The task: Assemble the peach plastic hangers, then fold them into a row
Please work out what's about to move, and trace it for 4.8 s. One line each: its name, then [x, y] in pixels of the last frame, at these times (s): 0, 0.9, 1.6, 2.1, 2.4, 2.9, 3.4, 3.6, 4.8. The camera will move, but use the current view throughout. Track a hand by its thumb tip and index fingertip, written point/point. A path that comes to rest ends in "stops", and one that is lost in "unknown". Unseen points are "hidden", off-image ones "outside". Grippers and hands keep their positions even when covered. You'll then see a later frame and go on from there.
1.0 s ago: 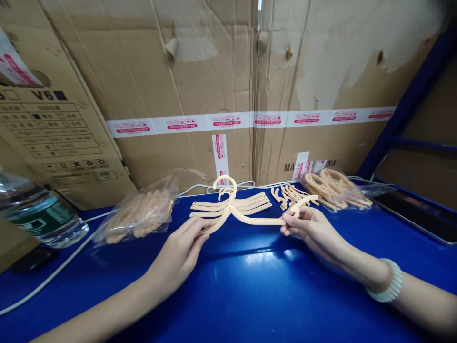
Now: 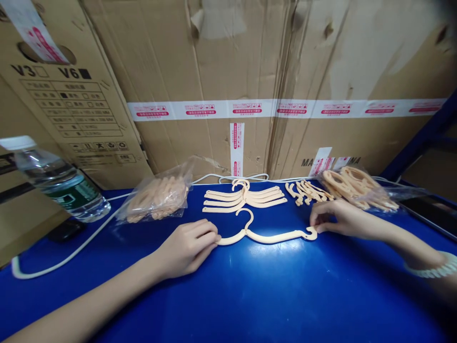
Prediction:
small curved peach hanger end piece: [313, 230] [329, 237] [329, 239] [328, 240] [329, 242] [331, 233] [324, 233] stops
left hand: [215, 241]/[220, 244] [213, 236]/[219, 235] [211, 234]/[219, 234] [211, 234]/[218, 235] [210, 233]/[217, 234] [209, 227]/[215, 230] [208, 228]/[215, 230] [208, 229]/[215, 231] [206, 225]/[211, 227]
right hand: [311, 228]/[315, 231] [317, 227]/[316, 227] [314, 225]/[315, 229] [313, 225]/[316, 229] [313, 224]/[315, 229] [317, 218]/[317, 225] [313, 218]/[315, 225] [312, 216]/[314, 224] [313, 203]/[309, 206]

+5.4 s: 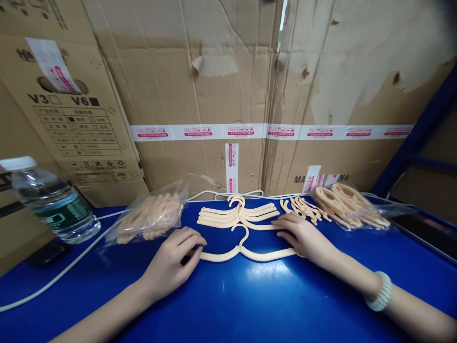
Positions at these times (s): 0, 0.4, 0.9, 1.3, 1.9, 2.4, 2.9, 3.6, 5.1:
peach plastic hanger body: [240, 221] [242, 219] [237, 225] [234, 226] [234, 227] [238, 230] [237, 231] [238, 237] [242, 250]
small curved peach hanger end piece: hidden hidden hidden hidden [314, 209] [291, 212] [308, 220] [302, 223] [312, 249]
left hand: [200, 245]/[207, 247] [196, 242]/[206, 236] [206, 252]/[221, 243] [207, 248]/[219, 245] [206, 249]/[216, 249] [206, 250]/[216, 251] [206, 250]/[216, 251] [206, 252]/[218, 252] [203, 263]/[208, 268]
right hand: [280, 230]/[272, 228] [283, 229]/[284, 234] [280, 239]/[285, 246] [301, 221]/[294, 217] [314, 206]/[309, 204] [302, 231]/[301, 211] [295, 235]/[294, 234] [289, 243]/[293, 246] [316, 252]/[320, 252]

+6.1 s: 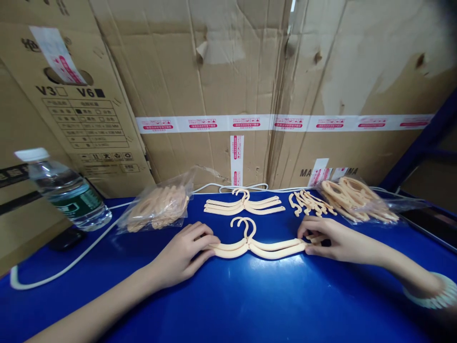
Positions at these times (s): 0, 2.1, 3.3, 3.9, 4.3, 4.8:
left hand: [212, 248]/[220, 245] [211, 245]/[216, 245] [208, 242]/[213, 246] [207, 241]/[212, 245] [214, 227]/[224, 229] [217, 216]/[224, 214]
right hand: [303, 248]/[302, 244] [334, 204]/[332, 217] [347, 199]/[344, 203] [345, 196]/[338, 198] [317, 203]/[315, 206] [303, 211]/[294, 212]

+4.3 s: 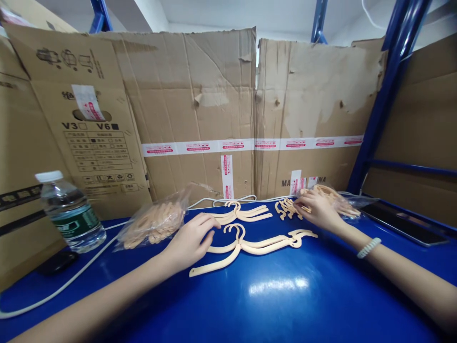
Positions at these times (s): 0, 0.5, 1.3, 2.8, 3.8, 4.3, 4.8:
peach plastic hanger body: [236, 216] [237, 216] [237, 215] [240, 236] [241, 240] [240, 240] [234, 218]
small curved peach hanger end piece: hidden [279, 206] [283, 204] [293, 208] [291, 215] [295, 212] [304, 208]
left hand: [211, 230]/[220, 231] [212, 224]/[219, 222] [221, 222]/[220, 222] [220, 248]/[226, 244] [218, 247]/[226, 245] [220, 248]/[227, 245] [218, 246]/[225, 239]
right hand: [295, 204]/[294, 208] [286, 213]/[279, 216] [278, 204]/[276, 208] [287, 226]/[286, 227] [285, 232]/[291, 235] [287, 231]/[292, 234] [300, 210]/[293, 213]

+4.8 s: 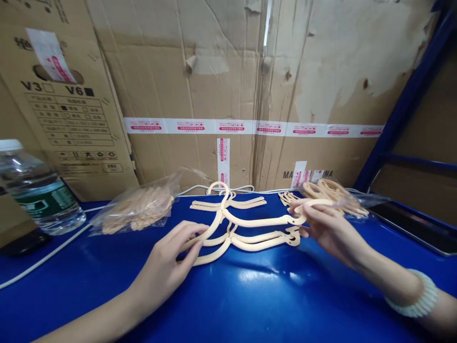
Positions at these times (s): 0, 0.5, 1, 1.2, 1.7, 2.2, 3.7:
peach plastic hanger body: [223, 211] [234, 255] [233, 244] [233, 240] stops
small curved peach hanger end piece: [310, 205] [306, 239] [300, 239] [298, 234] [299, 234] [304, 236] [303, 233]
left hand: [201, 242]/[211, 234] [198, 262]/[211, 264] [194, 255]/[203, 262] [198, 255]/[210, 255] [198, 254]/[209, 249] [198, 254]/[209, 254] [199, 251]/[204, 256]
right hand: [303, 207]/[294, 208] [309, 235]/[309, 236] [300, 238]/[306, 239] [298, 232]/[304, 234] [298, 238]/[301, 233] [297, 249]/[287, 233] unknown

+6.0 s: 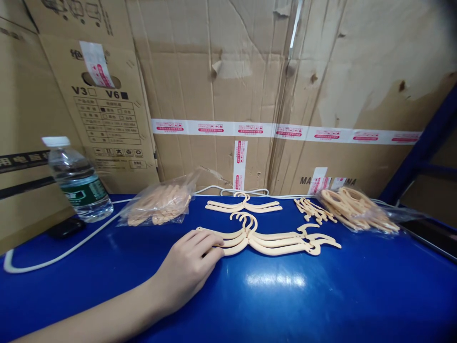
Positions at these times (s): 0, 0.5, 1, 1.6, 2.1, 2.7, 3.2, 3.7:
peach plastic hanger body: [244, 206] [244, 206] [244, 206] [246, 205] [246, 204] [249, 216] [247, 225] [247, 225]
small curved peach hanger end piece: hidden hidden hidden hidden [316, 203] [316, 207] [296, 207] [308, 201]
left hand: [217, 249]/[222, 255] [221, 253]/[229, 251] [218, 242]/[226, 239] [221, 212]/[225, 209] [227, 206]/[226, 206] [222, 242]/[229, 241] stops

